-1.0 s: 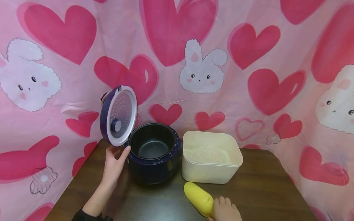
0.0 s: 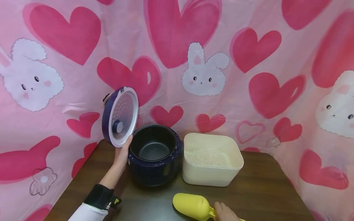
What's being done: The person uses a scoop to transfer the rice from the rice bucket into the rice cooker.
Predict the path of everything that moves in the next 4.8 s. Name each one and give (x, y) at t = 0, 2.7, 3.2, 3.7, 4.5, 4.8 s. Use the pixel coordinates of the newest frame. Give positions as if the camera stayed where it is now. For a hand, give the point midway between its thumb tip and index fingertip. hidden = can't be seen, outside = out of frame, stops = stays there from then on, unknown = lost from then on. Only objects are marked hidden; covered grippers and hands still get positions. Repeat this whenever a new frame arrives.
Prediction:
yellow plastic scoop: (199, 208) (216, 156) (213, 156) (210, 156) stops
right hand: (214, 220) (219, 158) unknown

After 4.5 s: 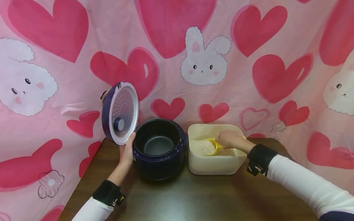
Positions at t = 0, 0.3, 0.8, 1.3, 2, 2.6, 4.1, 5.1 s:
yellow plastic scoop: (213, 146) (216, 145) (219, 143) (222, 138) (203, 132) (184, 126) (176, 125) (175, 123)
right hand: (221, 144) (224, 144) (231, 145) (235, 143) (211, 134) (195, 127) (187, 127) (184, 121)

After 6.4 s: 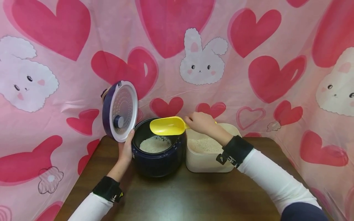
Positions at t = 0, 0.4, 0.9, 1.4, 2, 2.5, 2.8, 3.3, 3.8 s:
yellow plastic scoop: (176, 126) (192, 126) (217, 131) (222, 134) (228, 139) (223, 142) (219, 143) (215, 145) (212, 146)
right hand: (189, 124) (204, 128) (229, 134) unknown

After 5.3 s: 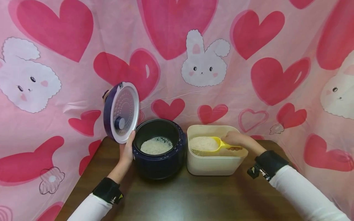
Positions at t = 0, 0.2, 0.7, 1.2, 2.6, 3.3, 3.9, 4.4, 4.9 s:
yellow plastic scoop: (215, 144) (217, 144) (221, 139) (219, 137) (180, 125) (177, 124) stops
right hand: (226, 145) (228, 145) (233, 143) (230, 142) (191, 123) (187, 122) stops

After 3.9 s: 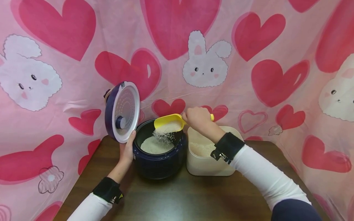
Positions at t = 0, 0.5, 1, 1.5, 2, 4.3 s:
yellow plastic scoop: (177, 122) (176, 123) (176, 123) (179, 129) (198, 130) (229, 146)
right hand: (187, 120) (186, 125) (187, 123) (191, 128) (208, 133) (234, 144)

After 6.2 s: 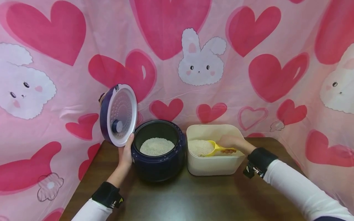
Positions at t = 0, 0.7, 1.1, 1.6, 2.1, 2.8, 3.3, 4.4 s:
yellow plastic scoop: (212, 147) (215, 142) (220, 142) (223, 138) (217, 134) (185, 125) (177, 126) (174, 123)
right hand: (220, 148) (226, 144) (232, 145) (234, 143) (228, 138) (197, 128) (187, 125) (182, 122)

